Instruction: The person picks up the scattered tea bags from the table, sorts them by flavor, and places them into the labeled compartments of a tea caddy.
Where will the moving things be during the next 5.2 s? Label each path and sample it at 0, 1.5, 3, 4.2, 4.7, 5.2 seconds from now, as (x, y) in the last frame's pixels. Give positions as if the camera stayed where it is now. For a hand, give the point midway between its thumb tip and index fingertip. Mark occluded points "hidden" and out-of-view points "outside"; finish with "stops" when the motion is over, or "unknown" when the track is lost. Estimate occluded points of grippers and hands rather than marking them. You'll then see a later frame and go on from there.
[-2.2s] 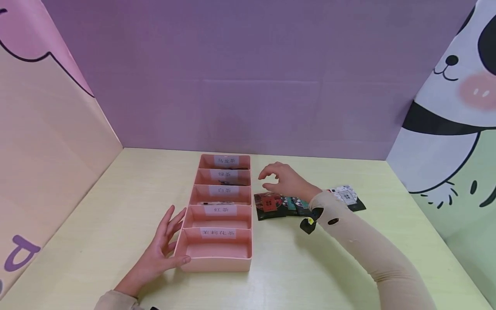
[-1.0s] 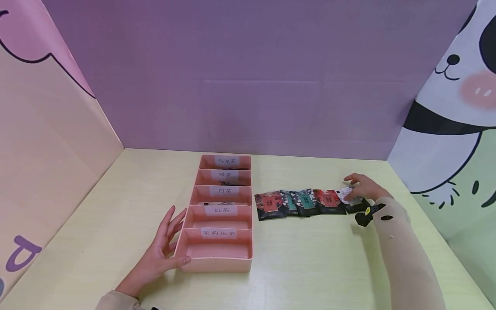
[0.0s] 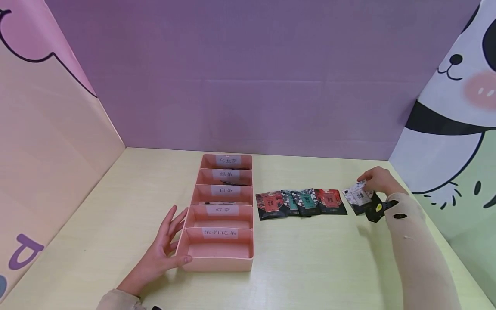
white-label tea bag: (360, 197) (302, 181) (259, 196) (245, 181) (238, 184) (236, 198)
right hand: (351, 184) (304, 168) (266, 184) (256, 176) (248, 179) (242, 191)

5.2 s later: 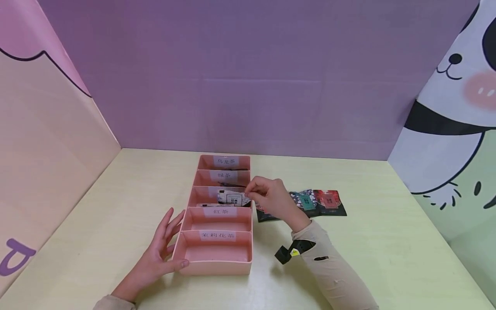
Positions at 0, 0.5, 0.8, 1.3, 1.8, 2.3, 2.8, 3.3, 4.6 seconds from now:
red-label tea bag: (329, 202) (329, 202) (329, 202) (329, 202) (329, 202) (329, 202) (329, 202) (330, 203) (342, 198)
right hand: (241, 193) (241, 205) (239, 207) (240, 206) (255, 195) (283, 183) (316, 181) (324, 190) (342, 187)

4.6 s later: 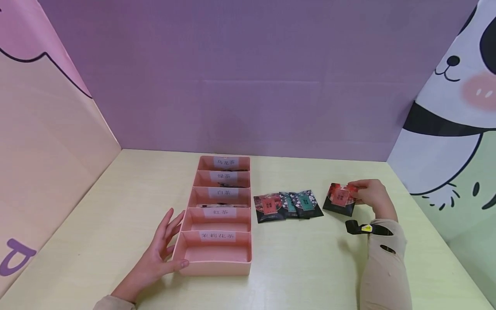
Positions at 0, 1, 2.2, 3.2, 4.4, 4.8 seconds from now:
red-label tea bag: (341, 199) (305, 182) (254, 195) (231, 221) (231, 227) (231, 228)
right hand: (341, 188) (309, 171) (263, 182) (241, 215) (240, 230) (247, 214)

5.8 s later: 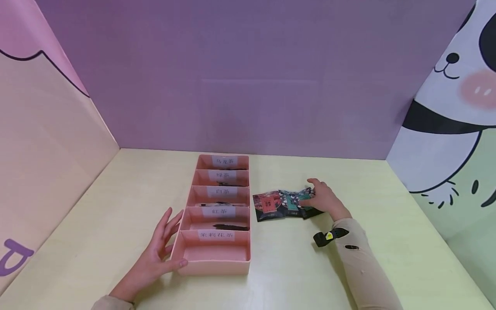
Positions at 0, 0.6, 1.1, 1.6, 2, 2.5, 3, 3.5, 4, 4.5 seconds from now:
teal-label tea bag: (309, 203) (318, 208) (321, 208) (315, 202) (311, 194) (299, 188) (280, 193) (257, 210) (231, 227) (221, 253)
right hand: (294, 190) (304, 196) (312, 192) (313, 187) (310, 182) (303, 176) (285, 182) (263, 196) (242, 217) (237, 246)

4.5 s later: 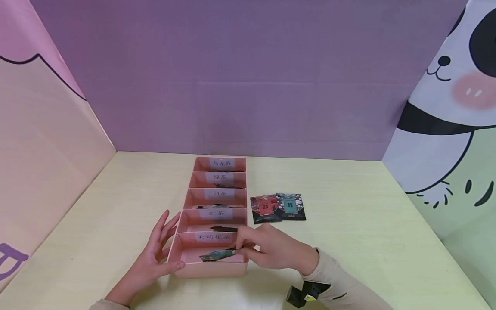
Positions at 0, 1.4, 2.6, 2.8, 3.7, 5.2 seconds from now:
teal-label tea bag: (291, 206) (291, 206) (291, 205) (292, 205) (299, 199) (275, 196)
right hand: (234, 247) (236, 253) (281, 197) (283, 198) (298, 190) (279, 185)

